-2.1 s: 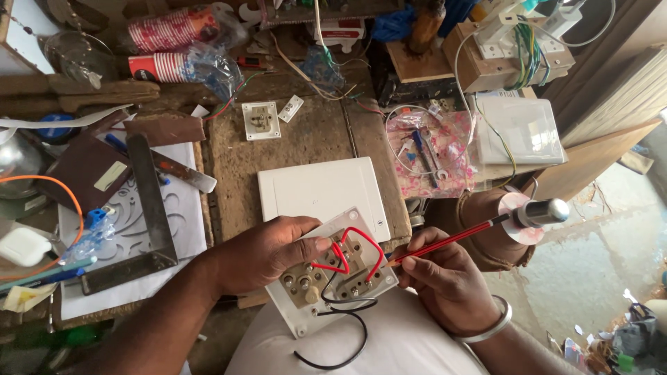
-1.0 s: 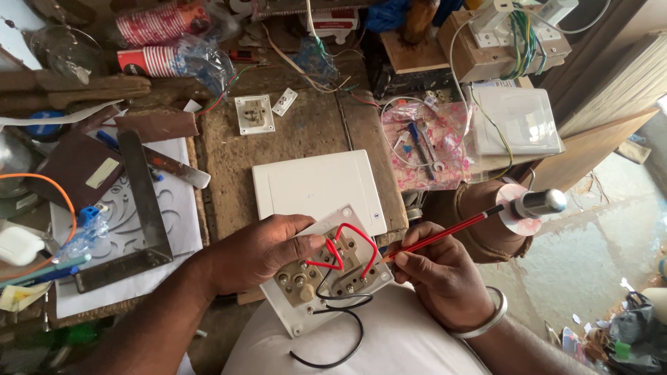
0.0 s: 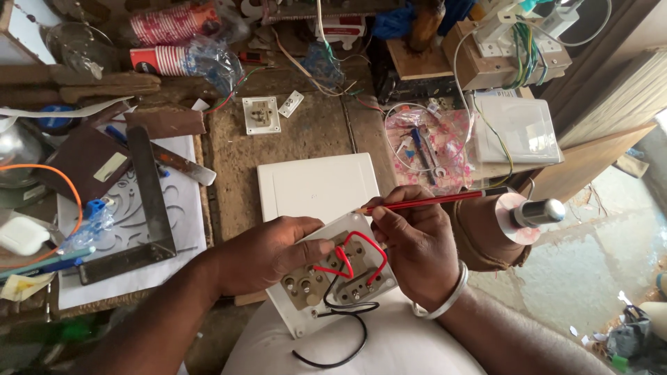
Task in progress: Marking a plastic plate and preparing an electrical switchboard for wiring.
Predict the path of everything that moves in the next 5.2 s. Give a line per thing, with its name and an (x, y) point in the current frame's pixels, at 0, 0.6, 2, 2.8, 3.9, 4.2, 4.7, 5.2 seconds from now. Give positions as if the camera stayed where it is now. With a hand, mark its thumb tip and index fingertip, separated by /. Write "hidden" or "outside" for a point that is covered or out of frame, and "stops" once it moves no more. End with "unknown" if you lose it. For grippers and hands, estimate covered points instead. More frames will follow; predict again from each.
red and black pencil: (430, 201) (433, 201) (433, 202) (439, 221) (466, 256) (466, 255) (460, 250) (454, 241)
left hand: (330, 245)/(340, 243) (332, 245)/(342, 246) (330, 245)/(341, 249) (319, 246)/(330, 255) (319, 245)/(335, 253) stops
right hand: (383, 211)/(386, 204) (387, 212)/(391, 203) (388, 216)/(392, 210) (393, 241)/(398, 232) (416, 281)/(422, 269) (417, 281)/(423, 268) (418, 272)/(422, 260) (413, 265)/(416, 252)

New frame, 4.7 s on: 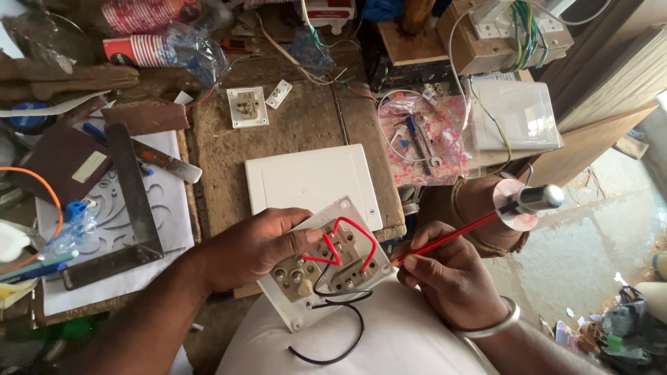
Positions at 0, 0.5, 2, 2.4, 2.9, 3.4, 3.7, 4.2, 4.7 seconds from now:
white switchboard plate with red and black wires: (322, 265) (322, 264) (324, 262) (325, 262) (322, 261) (322, 261) (321, 261) (322, 261) (293, 201)
red and black pencil: (454, 235) (449, 227) (428, 195) (428, 194) (434, 192) (455, 236) (457, 238) (457, 238) (463, 223)
left hand: (318, 234)/(329, 245) (316, 235)/(332, 241) (321, 232)/(333, 241) (321, 232)/(333, 239) (318, 231)/(332, 238) (319, 232)/(333, 240) (318, 231)/(332, 239) (316, 232)/(330, 241) (270, 214)/(284, 193)
right hand: (413, 259)/(417, 247) (408, 252)/(410, 239) (389, 220)/(392, 206) (388, 221)/(393, 207) (401, 219)/(404, 205) (412, 267)/(419, 251) (410, 270)/(417, 255) (409, 270)/(417, 257) (424, 235)/(431, 224)

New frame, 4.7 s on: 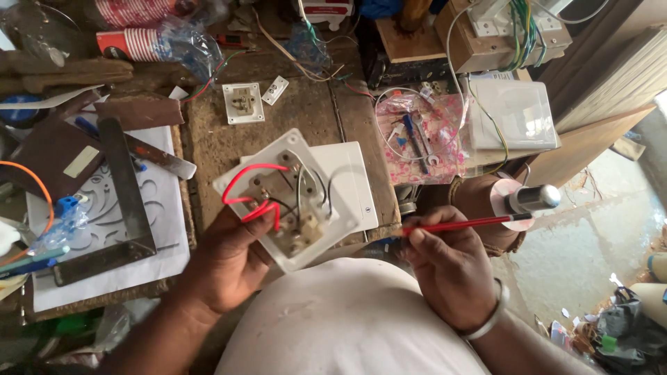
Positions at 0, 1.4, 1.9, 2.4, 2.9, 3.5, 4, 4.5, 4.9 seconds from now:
white switchboard plate with red and black wires: (287, 201) (325, 250) (316, 253) (317, 257) stops
red and black pencil: (459, 225) (416, 165) (449, 229) stops
left hand: (263, 214)/(278, 193) (289, 204)/(316, 215) (258, 222)/(304, 225) (259, 226)/(307, 232) (260, 227)/(307, 231) (264, 225)/(311, 229) stops
right hand: (420, 236)/(426, 226) (380, 171)/(382, 167) (414, 250)/(419, 236) (405, 252)/(410, 239) stops

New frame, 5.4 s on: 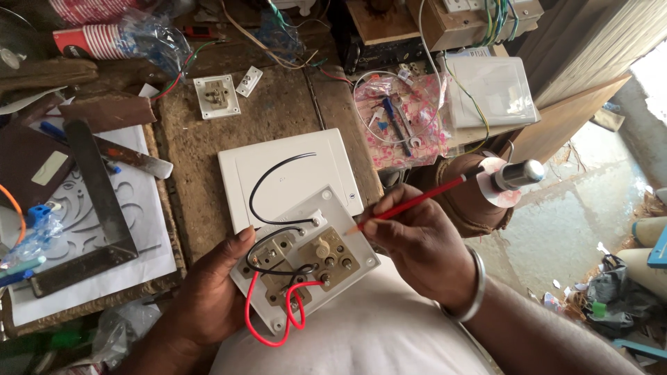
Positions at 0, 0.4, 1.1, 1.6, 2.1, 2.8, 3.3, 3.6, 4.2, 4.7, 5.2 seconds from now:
white switchboard plate with red and black wires: (303, 258) (303, 260) (304, 260) (306, 260) (304, 259) (304, 256) (299, 252) (295, 248) (293, 248) (293, 251) (315, 243)
red and black pencil: (416, 201) (397, 174) (398, 172) (401, 175) (399, 173) (422, 207) (432, 221) (434, 221) (435, 221) (437, 221) (421, 164)
left hand: (243, 233)/(293, 228) (242, 233)/(294, 231) (244, 230)/(293, 230) (244, 232)/(295, 229) (244, 231)/(296, 231) (241, 229)/(292, 233) (238, 227)/(293, 231) (233, 226)/(283, 226) (231, 228)/(279, 228) (230, 229)/(279, 229) (248, 252)/(297, 233)
right hand: (376, 224)/(382, 212) (351, 195)/(357, 186) (346, 188)/(351, 181) (346, 191)/(353, 184) (342, 188)/(349, 182) (377, 227)/(384, 216) (387, 246)/(395, 238) (387, 249)/(396, 239) (386, 250)/(394, 241) (393, 250)/(400, 237) (387, 165)/(390, 157)

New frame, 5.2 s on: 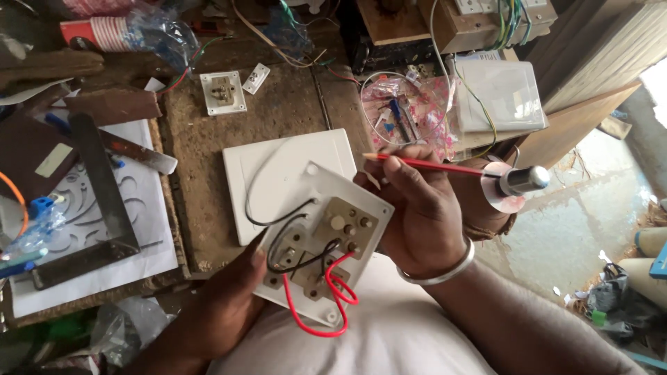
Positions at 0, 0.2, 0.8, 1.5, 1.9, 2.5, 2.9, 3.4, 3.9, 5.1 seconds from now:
white switchboard plate with red and black wires: (321, 243) (314, 241) (274, 248) (280, 239) (278, 241) (281, 241) (278, 240) (279, 242) (278, 242) (281, 252)
red and black pencil: (432, 167) (420, 138) (410, 195) (416, 218) (415, 217) (403, 200) (396, 188) (392, 182) (390, 182) (380, 156)
left hand: (253, 249)/(302, 232) (260, 288)/(292, 272) (266, 297)/(284, 261) (272, 293)/(285, 264) (274, 291)/(282, 258) (276, 293)/(287, 258) (280, 292)/(287, 254) (278, 295)/(285, 258) (280, 294)/(284, 250) (277, 302)/(291, 264)
right hand: (398, 167)/(401, 159) (381, 143)/(393, 132) (379, 212)/(385, 202) (374, 244)/(380, 229) (369, 243)/(375, 229) (361, 221)/(366, 211) (350, 212)/(356, 202) (345, 205)/(352, 197) (346, 207)/(353, 198) (320, 173)/(333, 162)

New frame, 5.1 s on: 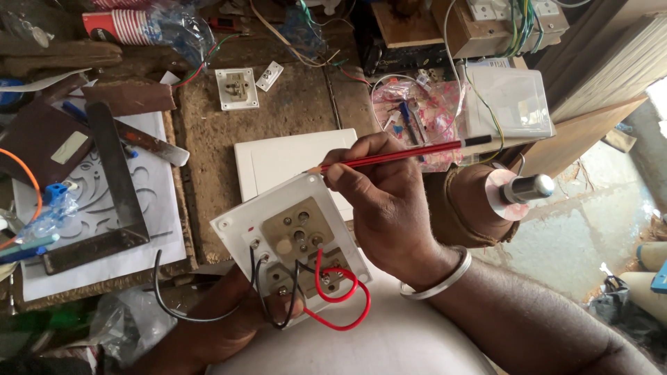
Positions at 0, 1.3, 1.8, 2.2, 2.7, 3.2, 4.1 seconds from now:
white switchboard plate with red and black wires: (292, 249) (287, 243) (282, 236) (279, 234) (280, 237) stops
red and black pencil: (397, 156) (402, 186) (428, 217) (437, 225) (437, 228) stops
left hand: (287, 298)/(301, 261) (282, 292)/(291, 257) (284, 286)/(286, 237) (279, 282)/(285, 235) (279, 287)/(287, 243) (277, 288)/(286, 240) (274, 290)/(283, 240)
right hand: (336, 171)/(349, 161) (355, 206)/(366, 196) (379, 247)/(387, 233) (385, 258)/(393, 244) (385, 259)/(393, 246) (385, 263)/(394, 252) (383, 267)/(393, 254)

